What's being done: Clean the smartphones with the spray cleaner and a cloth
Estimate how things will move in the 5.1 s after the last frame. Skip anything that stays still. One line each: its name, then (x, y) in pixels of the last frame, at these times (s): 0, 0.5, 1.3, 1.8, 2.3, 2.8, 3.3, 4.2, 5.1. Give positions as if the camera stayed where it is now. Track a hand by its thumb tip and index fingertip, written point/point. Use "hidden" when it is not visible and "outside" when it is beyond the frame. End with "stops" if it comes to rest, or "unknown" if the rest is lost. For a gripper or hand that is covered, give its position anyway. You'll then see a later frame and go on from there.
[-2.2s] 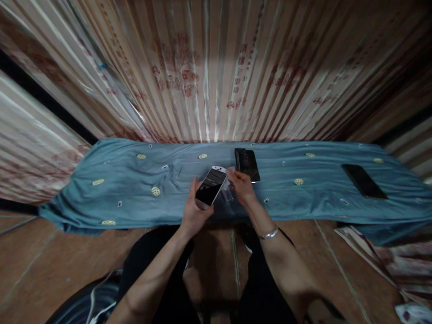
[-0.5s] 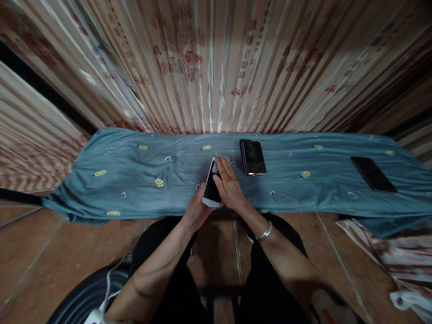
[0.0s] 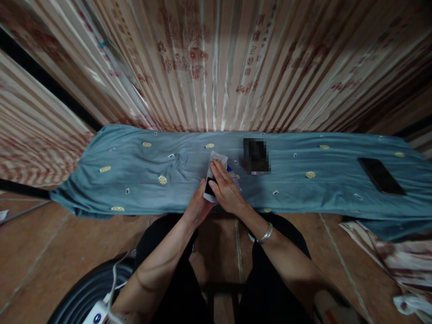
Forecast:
white smartphone: (214, 179) (208, 174) (199, 170) (195, 168) (203, 171) (207, 171) (214, 178) (210, 175) (200, 170)
small grey cleaning cloth: (217, 165) (208, 172) (200, 180) (201, 181) (208, 174) (203, 176) (216, 163) (219, 162) (204, 175)
left hand: (206, 179)/(217, 175) (197, 177)/(206, 171) (190, 173)/(203, 173) (185, 172)/(199, 167) (192, 174)/(206, 169) (190, 173)/(209, 171) (204, 177)/(214, 170) (202, 176)/(212, 170) (188, 172)/(200, 169)
right hand: (210, 182)/(209, 162) (201, 194)/(197, 173) (195, 208)/(188, 185) (196, 207)/(191, 189) (202, 198)/(197, 179) (200, 201)/(191, 183) (209, 183)/(207, 162) (210, 180)/(213, 161) (194, 204)/(194, 179)

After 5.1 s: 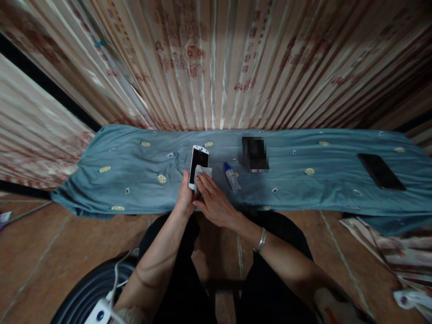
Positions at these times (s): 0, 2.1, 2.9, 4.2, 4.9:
white smartphone: (198, 168) (203, 170) (194, 168) stops
small grey cleaning cloth: (203, 174) (213, 160) (200, 170) (194, 177) (193, 177)
left hand: (187, 171)/(199, 168) (196, 171)/(204, 168) (185, 170)/(193, 166) (180, 167)/(195, 168) (175, 169)/(197, 164)
right hand: (193, 202)/(193, 177) (212, 169)/(210, 150) (202, 183)/(195, 170) (196, 196)/(184, 181) (197, 197)/(184, 183)

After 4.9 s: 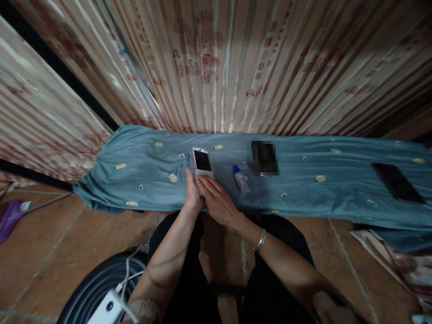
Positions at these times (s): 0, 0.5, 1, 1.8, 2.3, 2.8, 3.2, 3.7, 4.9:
white smartphone: (203, 167) (214, 169) (216, 172) (220, 176) (220, 175) (217, 173) (214, 172) (209, 170) (206, 167)
small grey cleaning cloth: (204, 177) (210, 169) (221, 161) (226, 157) (226, 164) (227, 165) (223, 164) (216, 171) (213, 180)
left hand: (187, 168)/(208, 164) (199, 172)/(213, 169) unknown
right hand: (207, 197)/(195, 182) (212, 187)/(201, 173) (221, 178)/(211, 163) (227, 177)/(222, 153) (229, 176)/(226, 152) (228, 174)/(227, 153) (224, 177)/(222, 159) (218, 184)/(214, 168) (217, 201)/(207, 185)

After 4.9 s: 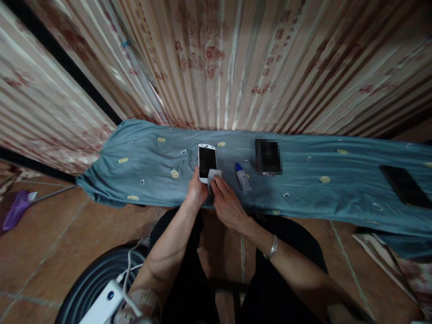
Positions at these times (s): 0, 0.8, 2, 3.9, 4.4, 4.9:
white smartphone: (207, 164) (216, 167) (218, 170) (221, 174) (217, 172) (214, 169)
small grey cleaning cloth: (214, 177) (217, 166) (219, 162) (226, 159) (221, 159) (220, 159)
left hand: (198, 167)/(210, 163) (207, 170)/(215, 165) (205, 169)/(216, 164) (211, 171)/(223, 167) (207, 169)/(220, 165) (203, 168)/(216, 163)
right hand: (218, 199)/(208, 182) (217, 186)/(209, 167) (216, 181)/(210, 163) (224, 164)/(224, 150) (221, 166)/(221, 151) (217, 173)/(216, 157)

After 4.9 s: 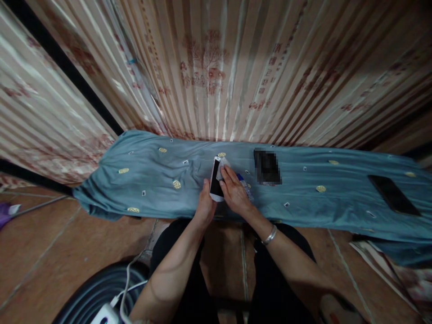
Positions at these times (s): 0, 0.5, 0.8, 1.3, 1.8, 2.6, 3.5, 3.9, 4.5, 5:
white smartphone: (217, 179) (214, 177) (212, 173) (209, 173) (224, 182) (230, 184) (220, 181) (225, 185) (231, 186) (229, 185)
small grey cleaning cloth: (223, 169) (219, 179) (214, 186) (221, 183) (241, 177) (247, 184) (228, 180) (231, 174) stops
left hand: (207, 178)/(219, 174) (205, 177)/(214, 172) (203, 175)/(215, 176) (200, 175)/(209, 170) (209, 179)/(225, 180) (235, 199)/(222, 176) (225, 190)/(220, 181) (234, 192)/(228, 183) (239, 194)/(235, 185) (231, 187)/(232, 190)
right hand: (221, 183)/(219, 168) (221, 189)/(212, 181) (215, 201)/(203, 193) (225, 191)/(215, 183) (242, 167)/(241, 170) (241, 169)/(242, 172) (228, 190)/(220, 175) (229, 186)/(225, 170) (231, 179)/(230, 163) (233, 176)/(227, 167)

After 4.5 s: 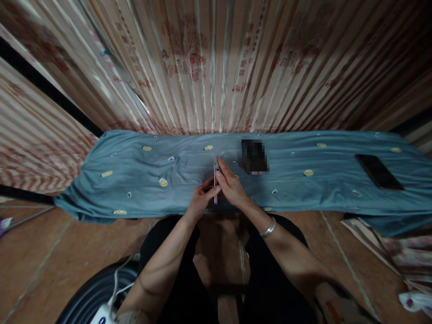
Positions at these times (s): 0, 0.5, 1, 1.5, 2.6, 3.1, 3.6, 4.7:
white smartphone: (215, 180) (213, 179) (209, 176) (207, 176) (199, 173) (198, 172) (206, 175) (217, 183)
small grey cleaning cloth: (218, 167) (216, 167) (213, 170) (211, 171) (208, 181) (205, 185) (207, 182) (216, 169)
left hand: (223, 188)/(221, 178) (213, 181)/(217, 183) (209, 175)/(216, 176) (208, 175)/(213, 173) (199, 169)/(205, 172) (200, 169)/(206, 174) (205, 171)/(211, 174) (220, 182)/(221, 181)
right hand: (215, 173)/(213, 157) (216, 170)/(212, 161) (212, 173)/(207, 165) (209, 180)/(205, 168) (213, 189)/(201, 182) (209, 190)/(202, 184) (209, 186)/(201, 178) (216, 174)/(211, 162)

